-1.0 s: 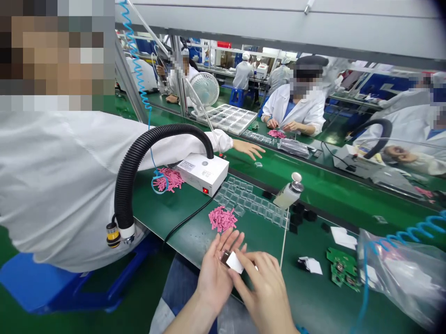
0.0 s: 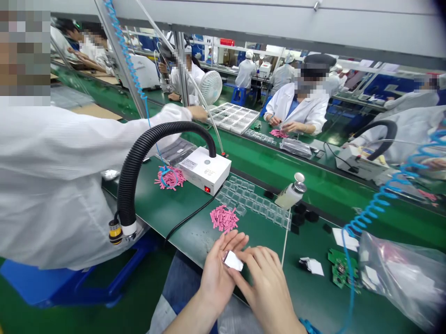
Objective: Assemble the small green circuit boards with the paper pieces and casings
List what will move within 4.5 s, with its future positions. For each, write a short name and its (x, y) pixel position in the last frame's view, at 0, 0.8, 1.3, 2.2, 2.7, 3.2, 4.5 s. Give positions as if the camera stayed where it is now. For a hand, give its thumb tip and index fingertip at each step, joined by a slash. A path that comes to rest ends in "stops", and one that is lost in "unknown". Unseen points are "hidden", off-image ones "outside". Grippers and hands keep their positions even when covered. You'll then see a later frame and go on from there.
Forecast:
white paper piece: (233, 261) (232, 260) (232, 259) (235, 258) (235, 257) (234, 258) (223, 248)
left hand: (226, 235)/(235, 232) (227, 236)/(236, 233) (227, 235)/(236, 233) (234, 239)/(240, 236) (234, 237)/(242, 237) (235, 239)/(242, 238) (226, 238)/(226, 218)
right hand: (233, 267)/(235, 259) (232, 267)/(232, 260) (234, 270)/(227, 260) (245, 268)/(239, 264) (246, 268)/(237, 268) (242, 272)/(234, 273) (240, 240)/(240, 241)

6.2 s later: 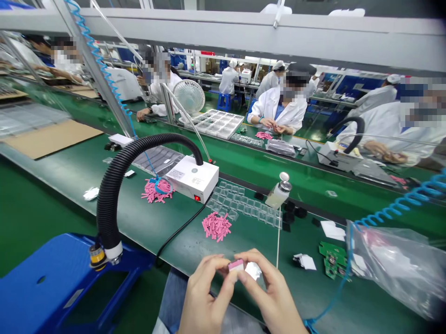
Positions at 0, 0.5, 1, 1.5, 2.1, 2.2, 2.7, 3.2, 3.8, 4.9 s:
white paper piece: (236, 269) (238, 278) (234, 274) (230, 270) hidden hidden hidden hidden hidden hidden
clear casing with dark panel and pink strip: (236, 264) (233, 268) (231, 270) (229, 272) hidden hidden hidden hidden hidden hidden
small green circuit board: (333, 259) (333, 259) (333, 259) (337, 258) (242, 272) (241, 272) (241, 272) (241, 271) (232, 262) hidden
left hand: (236, 273)/(238, 272) (234, 248)/(244, 245) unknown
right hand: (240, 269)/(234, 264) (240, 278)/(232, 267) (332, 258)/(343, 261) (339, 263)/(346, 270) (250, 286)/(249, 275) (248, 286)/(248, 274) (244, 283)/(245, 268) (244, 282)/(244, 268) (242, 256)/(242, 248) (236, 164)/(239, 160)

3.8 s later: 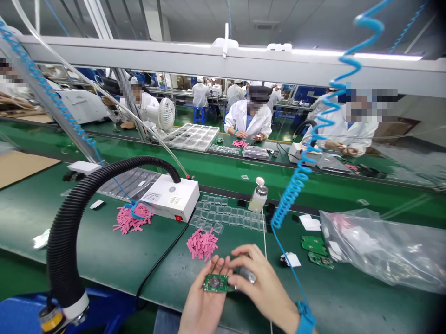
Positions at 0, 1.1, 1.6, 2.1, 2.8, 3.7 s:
small green circuit board: (220, 283) hidden hidden (174, 312) (189, 297) (206, 294)
clear plastic casing: (245, 177) hidden (230, 233) hidden hidden hidden
right hand: (229, 273)/(228, 265) (216, 176)/(219, 172) (235, 238)/(224, 223) (224, 246)/(215, 235) (194, 287)/(207, 300) (201, 285)/(201, 293)

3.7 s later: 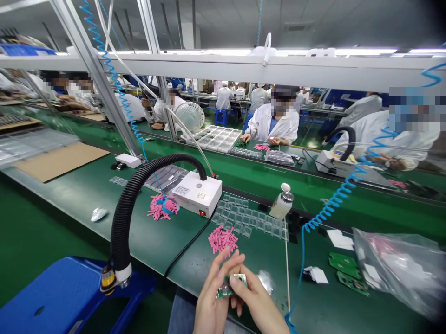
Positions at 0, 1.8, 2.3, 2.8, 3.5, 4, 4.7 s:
small green circuit board: (231, 285) hidden hidden (226, 279) (238, 273) (243, 271) (250, 285)
clear plastic casing: hidden hidden (284, 228) (255, 233) stops

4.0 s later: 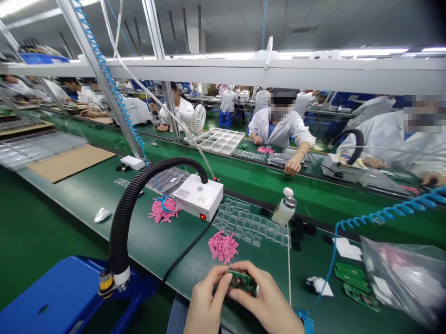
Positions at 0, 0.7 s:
small green circuit board: (241, 280) (247, 297)
left hand: (229, 274)/(235, 273) (234, 313)/(244, 293)
right hand: (231, 292)/(229, 274) (249, 304)/(239, 297)

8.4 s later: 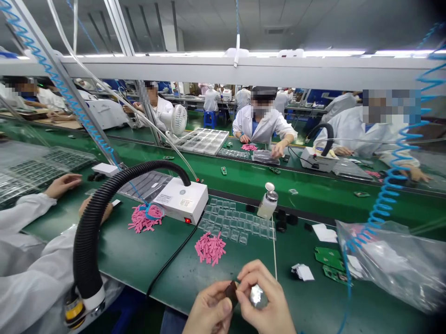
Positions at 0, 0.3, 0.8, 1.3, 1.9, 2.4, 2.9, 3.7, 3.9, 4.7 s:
small dark glass panel: (231, 293) (227, 284) (216, 281) (229, 290) (232, 290) (221, 289) (226, 294) (229, 298) (229, 302) (223, 289)
left hand: (226, 300)/(236, 289) (222, 285)/(234, 281) (209, 280)/(224, 279) (232, 299)/(235, 284) (227, 305)/(231, 272) (222, 298)/(228, 281) (230, 305)/(231, 284) (234, 314)/(234, 291) (234, 317)/(235, 293) (223, 291)/(228, 280)
right hand: (240, 289)/(241, 297) (244, 294)/(245, 302) (256, 283)/(253, 282) (236, 298)/(230, 281) (239, 302)/(239, 283) (237, 304)/(236, 284) (233, 285)/(230, 290) (236, 289)/(235, 297) (236, 292)/(236, 299) (240, 287)/(242, 296)

